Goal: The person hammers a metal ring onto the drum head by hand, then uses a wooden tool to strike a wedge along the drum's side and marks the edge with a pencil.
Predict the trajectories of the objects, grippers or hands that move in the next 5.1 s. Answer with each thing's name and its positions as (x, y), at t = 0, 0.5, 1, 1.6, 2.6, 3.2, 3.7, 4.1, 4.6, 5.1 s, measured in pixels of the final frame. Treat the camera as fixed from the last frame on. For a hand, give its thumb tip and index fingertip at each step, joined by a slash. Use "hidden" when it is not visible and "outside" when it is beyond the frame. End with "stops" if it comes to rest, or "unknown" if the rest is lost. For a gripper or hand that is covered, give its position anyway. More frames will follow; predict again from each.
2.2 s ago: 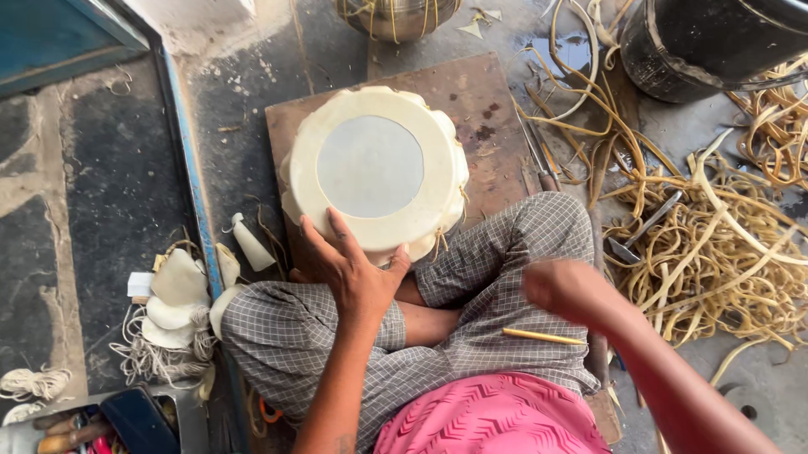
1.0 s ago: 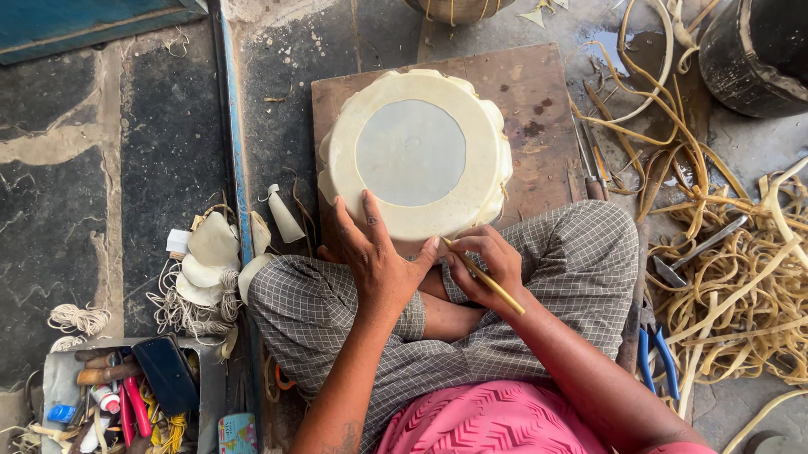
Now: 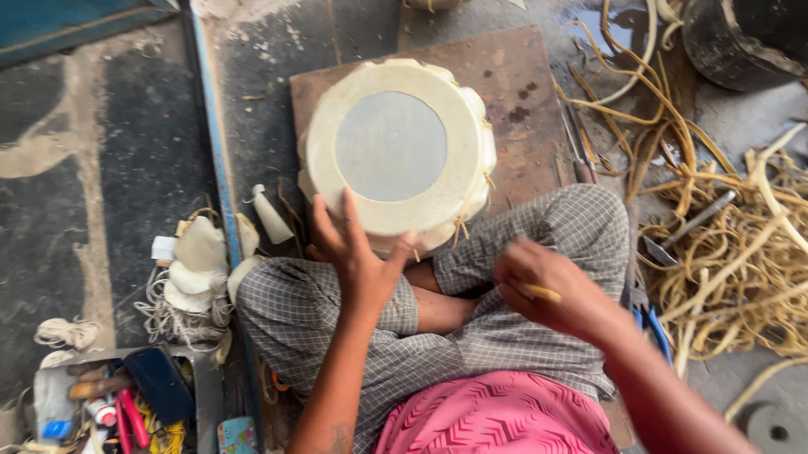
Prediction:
drum with cream hide head: (395, 151) (413, 148) (416, 195) (430, 183) (415, 182) (407, 186) (415, 184) (412, 181) (417, 180) (406, 175)
yellow wooden pencil: (533, 290) (542, 350) stops
left hand: (413, 237)/(340, 193) (362, 197)/(320, 146) (337, 212)/(317, 190) (366, 223)/(341, 202) (353, 229)/(328, 208) (347, 235)/(318, 213) (392, 249)/(336, 205) (438, 275)/(352, 204) (441, 268)/(356, 202) (432, 263)/(346, 200)
right hand: (505, 292)/(508, 279) (539, 319)/(531, 284) (457, 226)/(480, 139) (474, 203)/(501, 111) (483, 224)/(521, 149) (475, 227)/(513, 152) (472, 249)/(502, 160) (446, 273)/(470, 177) (446, 271)/(473, 180) (552, 329)/(552, 325)

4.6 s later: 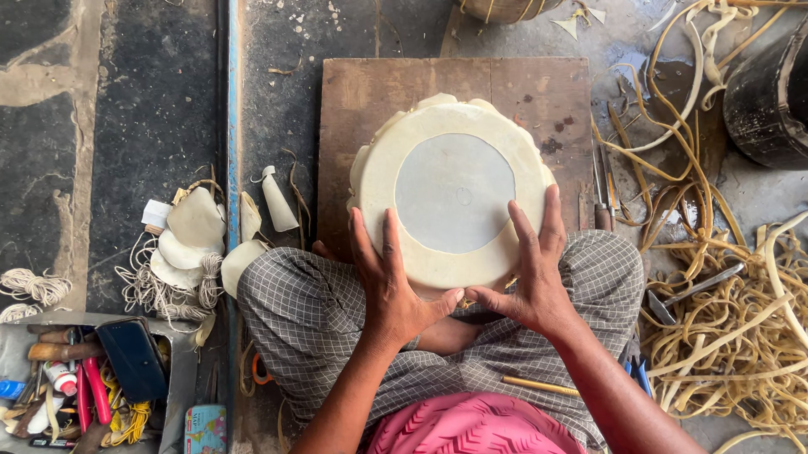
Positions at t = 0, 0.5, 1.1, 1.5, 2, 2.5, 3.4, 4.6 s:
drum with cream hide head: (453, 195) (442, 189) (447, 188) (445, 184) (447, 182) (446, 183) (451, 189) (439, 188)
yellow wooden pencil: (545, 387) (545, 387) (552, 332) (510, 328) (508, 328) (512, 324) (527, 350) (553, 306)
left hand: (462, 292)/(386, 212) (454, 286)/(375, 207) (460, 285)/(379, 205) (460, 282)/(379, 204) (460, 282)/(380, 203) (459, 281)/(379, 203) (433, 287)/(378, 188) (423, 294)/(365, 190)
right hand: (466, 296)/(514, 205) (558, 363)/(557, 358) (507, 319)/(519, 311) (471, 296)/(485, 289) (469, 293)/(482, 291) (468, 291)/(480, 290) (476, 326)/(490, 318) (502, 275)/(515, 273)

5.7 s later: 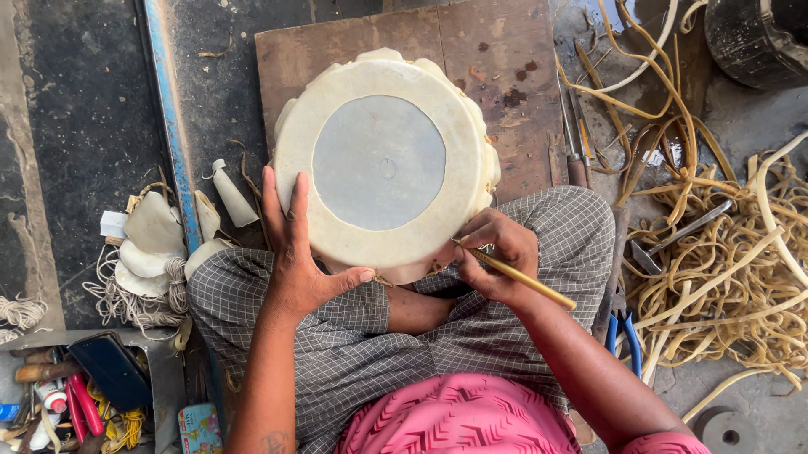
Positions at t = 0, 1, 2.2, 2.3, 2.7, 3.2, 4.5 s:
yellow wooden pencil: (515, 275) (541, 231) (538, 230) (540, 231) (537, 228) (534, 226) (540, 230)
right hand: (462, 247)/(472, 244) (481, 215)/(492, 211) stops

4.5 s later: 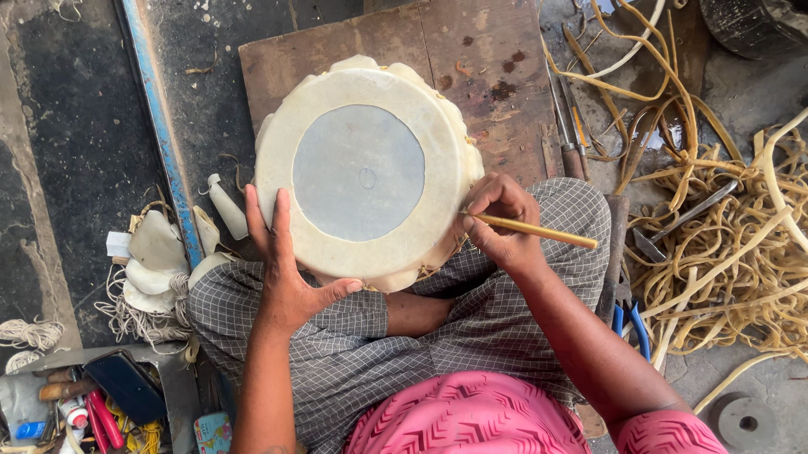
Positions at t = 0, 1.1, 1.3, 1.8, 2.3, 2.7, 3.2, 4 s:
yellow wooden pencil: (532, 230) (529, 230) (530, 231) (529, 228) (529, 228) (532, 231) (531, 228) (548, 282)
left hand: (361, 293)/(279, 189) (364, 291)/(279, 189) (364, 291)/(278, 191) (363, 293)/(278, 191) (364, 290)/(279, 189) (364, 291)/(279, 190) (364, 290)/(279, 189) (385, 288)/(285, 204)
right hand: (467, 217)/(478, 210) (464, 219)/(476, 214) (465, 218)/(476, 213) (466, 218)/(475, 213) (467, 217)/(477, 211) (466, 219)/(477, 212) (466, 217)/(478, 212) (489, 265)/(502, 255)

